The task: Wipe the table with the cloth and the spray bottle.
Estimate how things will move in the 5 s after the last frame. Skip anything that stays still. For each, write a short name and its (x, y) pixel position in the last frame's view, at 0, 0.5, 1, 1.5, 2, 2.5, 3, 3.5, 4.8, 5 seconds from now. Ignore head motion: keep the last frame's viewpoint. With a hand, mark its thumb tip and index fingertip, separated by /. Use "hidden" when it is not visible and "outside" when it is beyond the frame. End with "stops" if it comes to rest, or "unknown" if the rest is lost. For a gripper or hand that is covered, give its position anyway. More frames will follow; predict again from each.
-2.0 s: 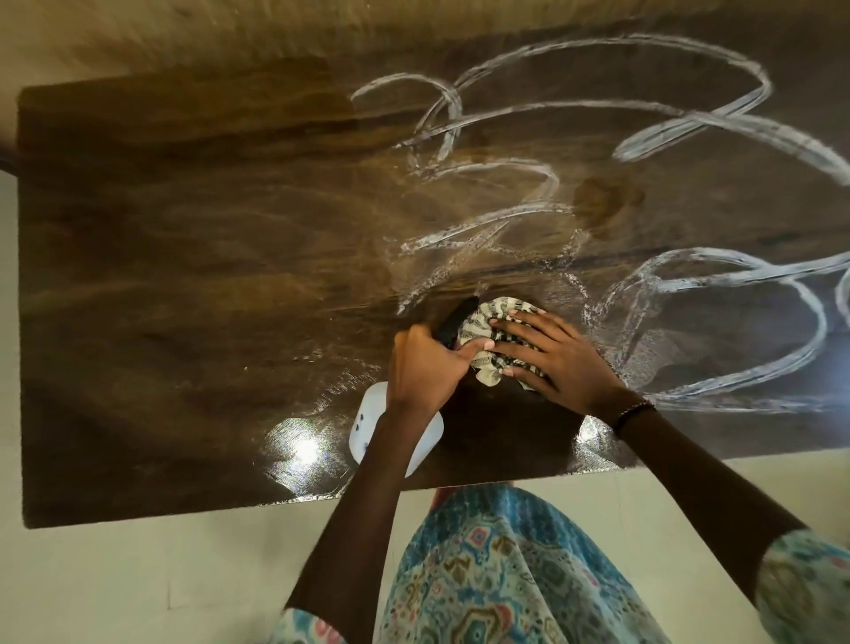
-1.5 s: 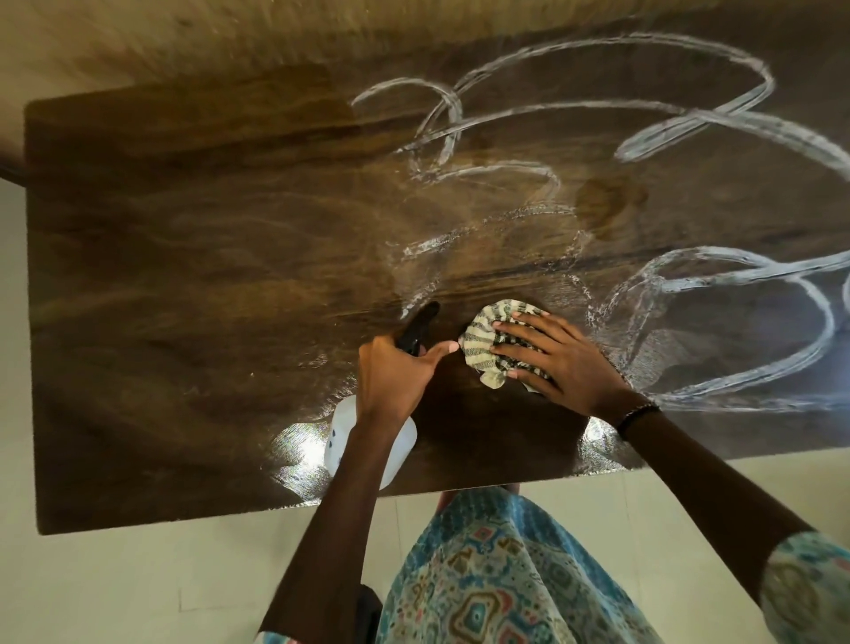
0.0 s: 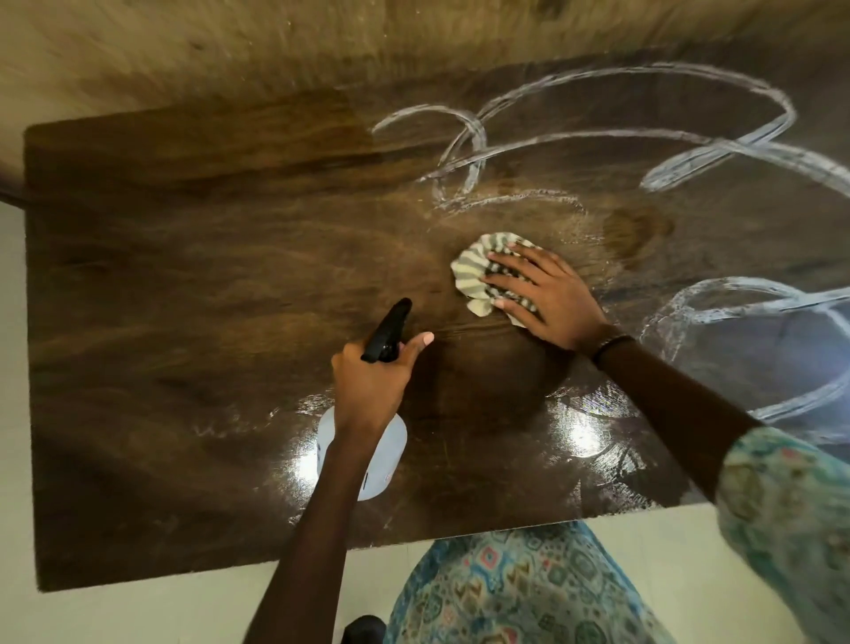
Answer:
striped cloth: (497, 275) (495, 294) (483, 261) (504, 201) (489, 236) (412, 202) (475, 200) (471, 172) (395, 183) (491, 185)
white spray bottle with black nozzle: (367, 422) (404, 373) (428, 324) (401, 325) (396, 317) (395, 282) (411, 235) (378, 248) (342, 272) (369, 272)
left hand: (430, 331)/(403, 351) (468, 290)/(441, 303) (495, 235)/(471, 257) (459, 232)/(431, 249) (445, 219)/(420, 240) (443, 189)/(418, 205) (465, 144)/(439, 157) (425, 139)/(394, 158) (389, 173)/(368, 201) (423, 171)/(402, 203)
right hand: (500, 296)/(486, 272) (504, 314)/(486, 292) (476, 286)/(466, 265) (501, 218)/(490, 196) (501, 256)/(478, 239) (430, 228)/(413, 214) (484, 218)/(465, 204) (479, 189)/(461, 171) (402, 208)/(387, 194) (496, 205)/(478, 184)

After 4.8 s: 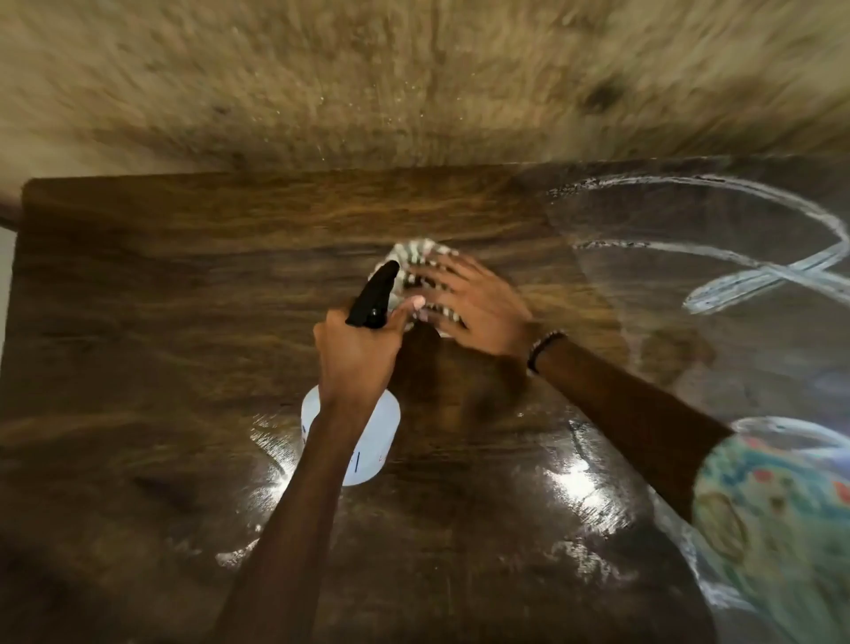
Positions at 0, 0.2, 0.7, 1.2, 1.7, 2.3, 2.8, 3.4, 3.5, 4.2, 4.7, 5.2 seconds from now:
striped cloth: (418, 281) (522, 293) (562, 298) (607, 290) (601, 182) (588, 179) (636, 230) (679, 200) (685, 188) (672, 214) (727, 230) (723, 295)
white spray bottle with black nozzle: (355, 402) (385, 405) (527, 358) (590, 340) (559, 341) (539, 343) (556, 352) (641, 359) (647, 363) (651, 409) (646, 437) (645, 483)
left hand: (417, 294)/(391, 319) (456, 300)/(427, 322) (600, 267)/(566, 275) (672, 258)/(644, 264) (632, 244)/(587, 258) (604, 249)/(573, 259) (632, 260)/(579, 269) (723, 289)/(690, 304) (732, 298)/(702, 307) (756, 352)/(698, 365) (725, 361)/(672, 376) (727, 405)/(671, 415)
right hand: (425, 311)/(409, 289) (527, 316)/(508, 288) (560, 326)/(540, 302) (606, 312)/(585, 293) (600, 199)/(585, 178) (586, 195)/(571, 173) (644, 252)/(620, 229) (687, 216)/(660, 195) (691, 204)/(667, 181) (678, 238)/(654, 215) (722, 251)/(703, 226) (730, 316)/(704, 287)

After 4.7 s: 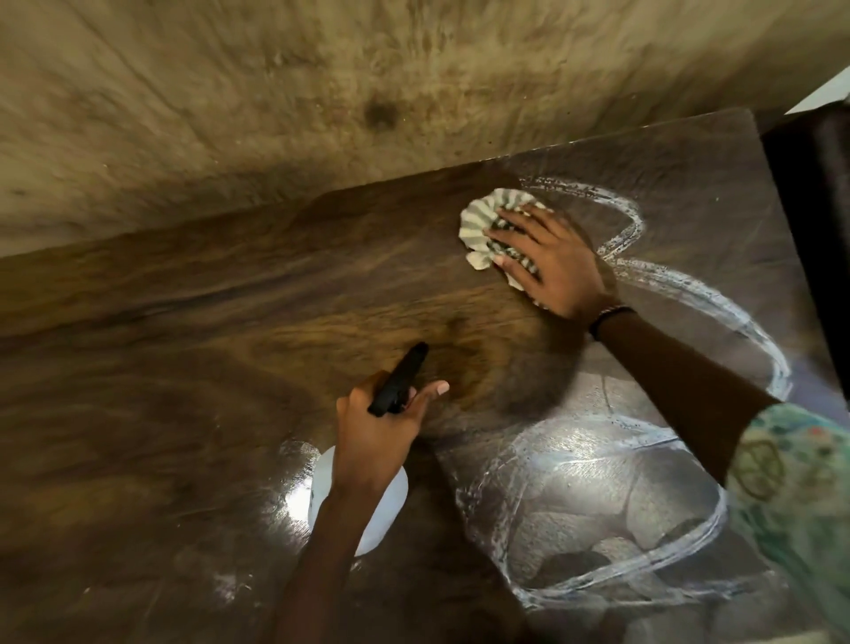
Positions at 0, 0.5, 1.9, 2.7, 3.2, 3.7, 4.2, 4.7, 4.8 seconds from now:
striped cloth: (505, 232) (511, 298) (409, 374) (455, 436) (514, 355) (551, 353) (551, 355) (500, 458) (539, 475)
white spray bottle with black nozzle: (365, 471) (367, 517) (386, 639) outside (523, 642) outside outside outside outside
left hand: (444, 384)/(418, 399) (443, 428)/(421, 438) (459, 525)/(439, 547) (489, 556)/(463, 574) (606, 540)/(573, 552) (671, 553)/(612, 557) (611, 572)/(567, 571) (596, 607)/(556, 612) (584, 603)/(551, 615)
right hand: (499, 255)/(489, 230) (517, 319)/(497, 291) (412, 406)/(395, 375) (468, 465)/(440, 439) (525, 382)/(500, 352) (565, 380)/(531, 350) (563, 383)/(532, 349) (515, 488)/(486, 465) (559, 504)/(524, 482)

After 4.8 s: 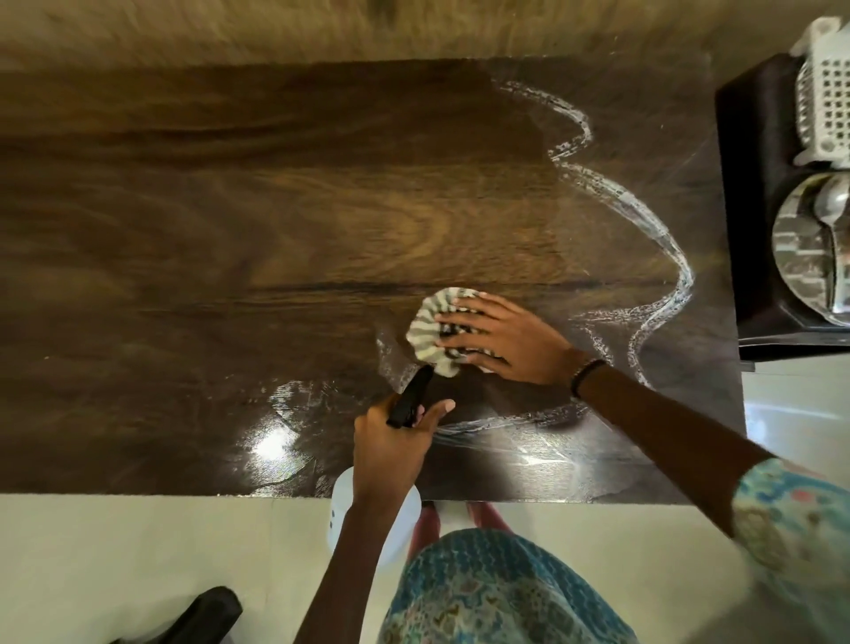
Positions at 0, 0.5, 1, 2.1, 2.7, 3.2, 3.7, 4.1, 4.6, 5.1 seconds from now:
striped cloth: (452, 329) (461, 297) (461, 276) (380, 376) (389, 384) (434, 337) (523, 314) (522, 329) (522, 329) (407, 422)
white spray bottle with black nozzle: (381, 487) (379, 507) (374, 537) (345, 544) (355, 578) (385, 597) (464, 601) (471, 611) (426, 622) (380, 640)
left hand: (452, 400)/(427, 417) (446, 418)/(425, 436) (430, 439)/(414, 457) (401, 437)/(379, 460) (417, 476)/(401, 485) (459, 508)/(437, 504) (547, 519)/(516, 508) (545, 524)/(513, 517) (475, 523)/(452, 521) (431, 539)/(412, 555)
right hand: (463, 354)/(439, 336) (466, 324)/(448, 301) (457, 297)/(446, 273) (394, 405)/(372, 386) (401, 409)/(380, 388) (435, 364)/(422, 337) (520, 336)/(509, 306) (521, 352)/(506, 322) (519, 352)/(507, 322) (412, 453)/(393, 428)

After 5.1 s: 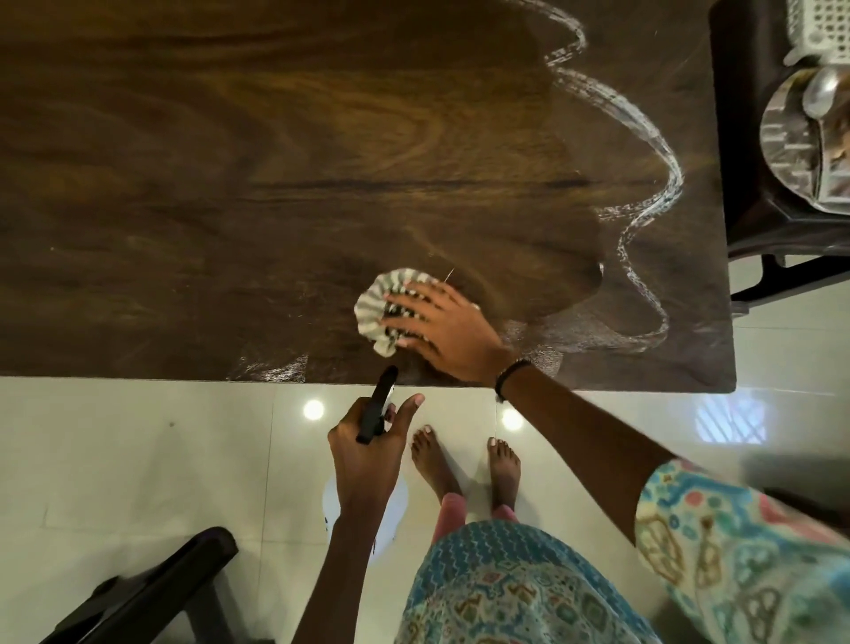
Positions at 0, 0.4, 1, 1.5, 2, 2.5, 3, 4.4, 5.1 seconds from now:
striped cloth: (400, 311) (482, 308) (533, 314) (535, 333) (540, 308) (554, 321) (607, 310) (678, 330) (644, 285)
white spray bottle with black nozzle: (367, 485) (360, 480) (395, 467) (481, 478) (594, 481) (565, 461) (563, 431) (574, 346) (552, 321)
left hand: (419, 398)/(401, 416) (420, 396)/(403, 408) (463, 388)/(441, 386) (559, 404)/(533, 406) (688, 419)/(641, 431) (618, 392)/(602, 392) (632, 349)/(591, 357) (667, 276)/(608, 292) (640, 250)/(587, 262)
right hand: (404, 338)/(386, 319) (487, 327)/(471, 303) (535, 333)/(520, 305) (545, 355)/(521, 333) (552, 335)/(521, 309) (563, 353)/(539, 328) (613, 337)/(593, 311) (689, 353)/(664, 327) (652, 309)/(627, 284)

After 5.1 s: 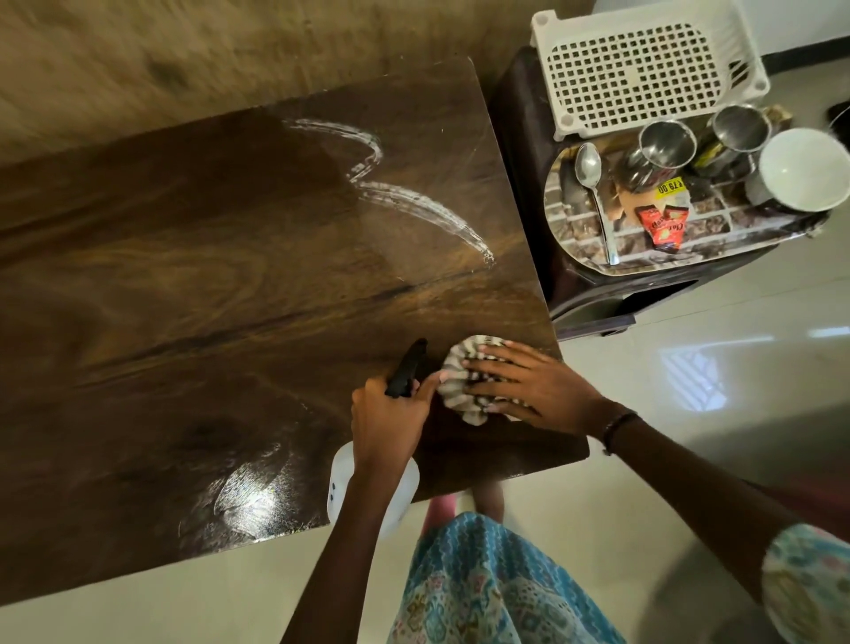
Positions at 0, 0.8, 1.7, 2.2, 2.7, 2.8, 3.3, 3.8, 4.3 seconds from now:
striped cloth: (482, 377) (489, 332) (485, 323) (417, 236) (441, 206) (399, 217) (456, 227) (451, 229) (402, 149)
white spray bottle with black nozzle: (379, 462) (400, 383) (371, 375) (352, 358) (345, 329) (348, 323) (391, 277) (366, 281) (332, 268)
left hand: (444, 371)/(412, 381) (473, 310)/(441, 315) (443, 288)/(403, 308) (408, 271)/(374, 288) (398, 241)/(363, 262) (400, 238)/(365, 257) (457, 191)/(425, 209) (424, 202)/(392, 216) (384, 189)/(350, 202)
right hand: (492, 400)/(469, 378) (490, 355)/(474, 328) (492, 346)/(475, 320) (415, 258)/(404, 240) (438, 226)/(429, 208) (400, 238)/(390, 225) (451, 249)/(443, 226) (450, 250)/(439, 228) (395, 169)/(391, 156)

